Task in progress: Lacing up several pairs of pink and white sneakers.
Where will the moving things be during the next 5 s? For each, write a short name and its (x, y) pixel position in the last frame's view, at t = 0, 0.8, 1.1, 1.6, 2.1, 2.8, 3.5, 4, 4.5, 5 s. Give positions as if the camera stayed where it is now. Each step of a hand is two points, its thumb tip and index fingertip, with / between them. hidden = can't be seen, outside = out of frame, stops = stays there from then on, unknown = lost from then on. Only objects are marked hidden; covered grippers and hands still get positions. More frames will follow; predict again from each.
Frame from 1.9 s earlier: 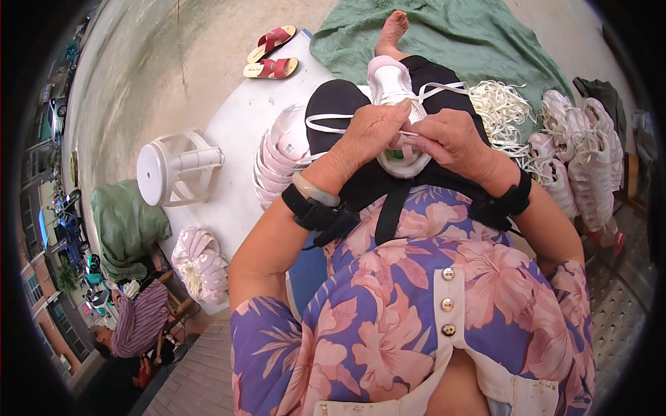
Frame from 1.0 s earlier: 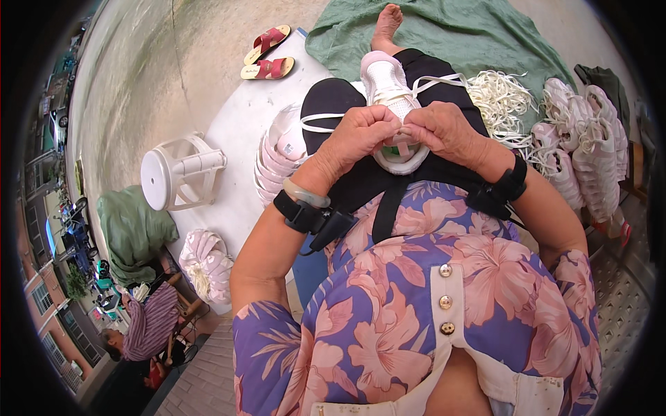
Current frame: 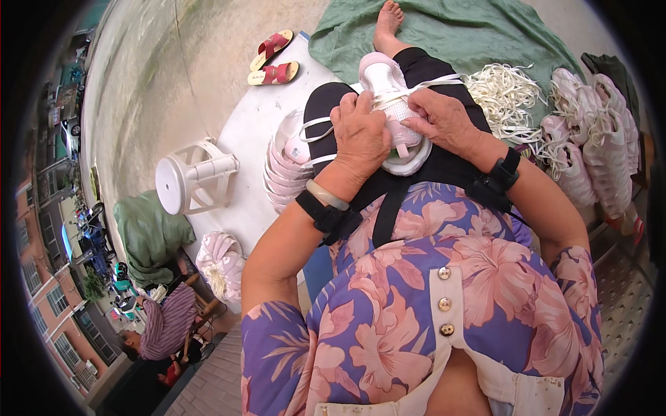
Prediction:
white shoelace: (393, 98) (394, 97) (393, 98) (394, 97) (394, 97) (394, 105) (410, 98) (414, 94) (397, 108) (381, 111)
left hand: (383, 127)/(380, 120) (381, 132)/(375, 126) (381, 131)/(380, 127) (383, 121)/(383, 116) (385, 124)/(383, 116) (365, 116)/(366, 107) (398, 110)/(399, 104) (406, 112)/(401, 106) (348, 129)/(345, 126) (279, 176)/(273, 174)
right hand: (409, 121)/(415, 109) (406, 118)/(414, 107) (406, 118)/(414, 108) (409, 116)/(411, 107) (411, 107)/(414, 103) (432, 116)/(430, 109) (418, 123)/(418, 91) (420, 113)/(416, 105) (421, 121)/(420, 90) (417, 107)/(420, 91)

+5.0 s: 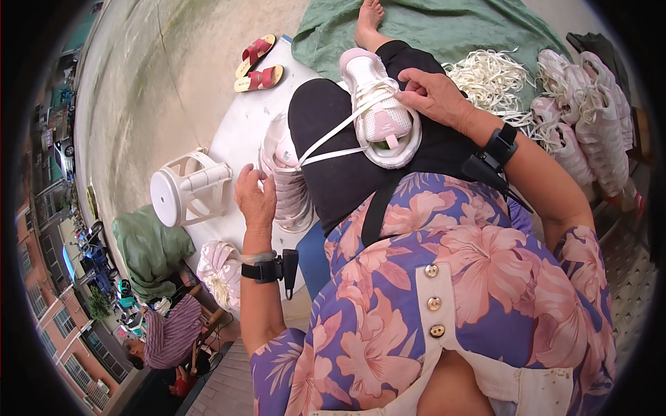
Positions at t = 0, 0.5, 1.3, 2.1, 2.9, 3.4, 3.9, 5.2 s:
white shoelace: (366, 106) (376, 100) (368, 98) (376, 94) (347, 110) (378, 96) (399, 87) (385, 93)
left hand: (270, 179)/(264, 178) (355, 122)/(348, 111) (369, 139)/(368, 135) (361, 137)/(358, 134) (336, 118)/(330, 117) (341, 96)/(345, 100) (399, 108)/(397, 103) (353, 124)/(354, 122)
right hand: (402, 98)/(403, 82) (392, 80)/(394, 88) (366, 86)/(382, 88) (389, 101)/(388, 91) (343, 105)/(344, 120) unknown

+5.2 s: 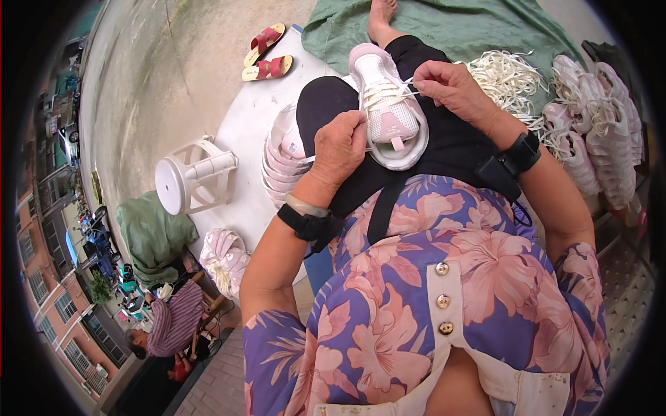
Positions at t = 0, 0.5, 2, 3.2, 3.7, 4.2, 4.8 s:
white shoelace: (395, 93) (396, 92) (386, 97) (390, 91) (382, 99) stops
left hand: (361, 123)/(363, 121) (367, 120)/(364, 115) (367, 80)/(372, 78) (371, 117)/(371, 109) (339, 115)/(336, 115) (287, 145)/(279, 134) (297, 141)/(297, 139)
right hand: (417, 84)/(416, 88) (413, 89)/(414, 90) (396, 102)/(396, 102) (396, 109)/(391, 103) (398, 97)/(389, 88) (405, 97)/(405, 91) (447, 110)/(444, 106)

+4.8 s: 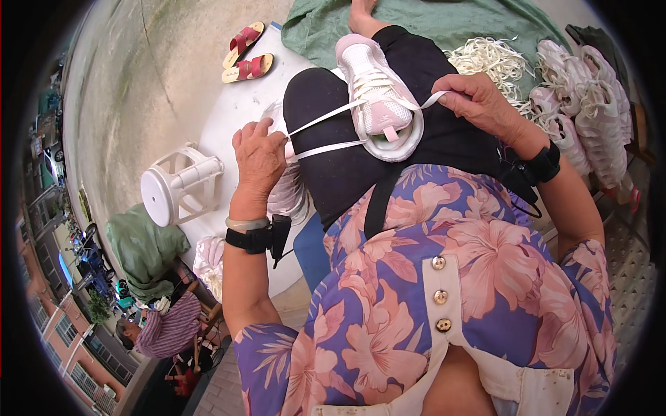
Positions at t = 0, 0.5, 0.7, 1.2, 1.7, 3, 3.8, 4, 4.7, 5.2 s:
left hand: (284, 140)/(284, 138) (290, 150)/(289, 149) (292, 153)/(290, 152) (274, 151)/(271, 150) (246, 179)/(244, 182) (335, 91)/(343, 106) (344, 116)/(347, 118) (345, 108)/(348, 106) (348, 103)/(350, 103) (350, 106)/(354, 106)
right hand: (440, 99)/(436, 95) (418, 109)/(416, 99) (422, 110)/(419, 101) (457, 63)/(461, 63) (506, 94)/(504, 88) (406, 87)/(401, 90) (402, 99)/(405, 92) (405, 99)/(412, 93) (413, 100)/(420, 100) (414, 102)/(419, 99)

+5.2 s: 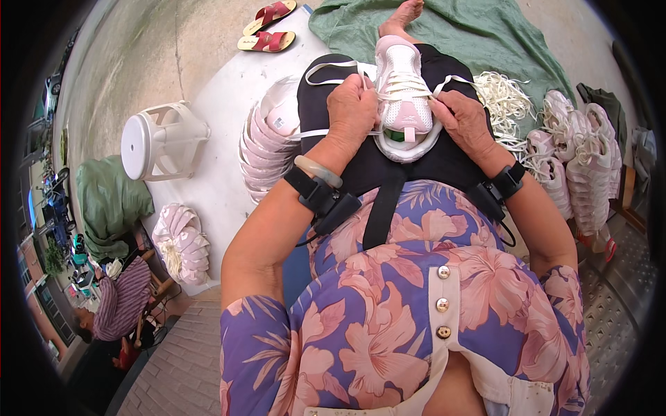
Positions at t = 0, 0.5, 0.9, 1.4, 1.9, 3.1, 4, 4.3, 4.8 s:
left hand: (370, 93)/(372, 94) (369, 91)/(369, 90) (375, 92)/(363, 87) (388, 113)/(374, 107) (383, 108)/(378, 107) (384, 95)/(379, 87) (352, 87)/(352, 75) (356, 68)/(359, 67) (378, 84)/(375, 84)
right hand: (433, 105)/(436, 104) (432, 106)/(433, 100) (430, 108)/(435, 103) (403, 107)/(404, 104) (389, 107)/(392, 104) (462, 145)/(469, 141) (469, 141)/(475, 136) (518, 142)/(523, 142) (524, 174)/(526, 168)

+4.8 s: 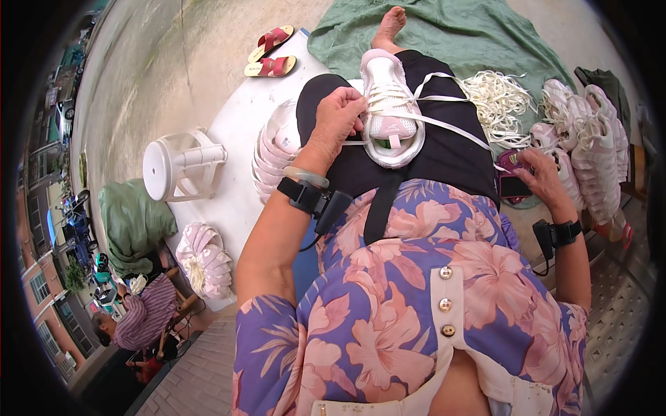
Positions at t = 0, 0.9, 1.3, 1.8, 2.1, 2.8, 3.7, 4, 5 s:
white shoelace: (395, 105) (389, 107) (380, 101) (394, 103) (402, 97) (402, 97) (410, 102) (390, 103) (387, 99)
left hand: (366, 100)/(365, 100) (368, 123)/(362, 120) (366, 123)/(361, 120) (372, 114)/(369, 112) (402, 115)/(401, 116) (397, 111)/(394, 106) (396, 106)/(392, 107) (281, 150)/(277, 155) (370, 117)/(365, 114)
right hand: (523, 169)/(524, 163) (397, 107)/(403, 140) (401, 100)/(401, 98) (413, 126)/(424, 107) (410, 126)/(418, 100) (406, 120)/(411, 110) (417, 124)/(416, 97) (420, 126)/(421, 98) (407, 103)/(407, 100)

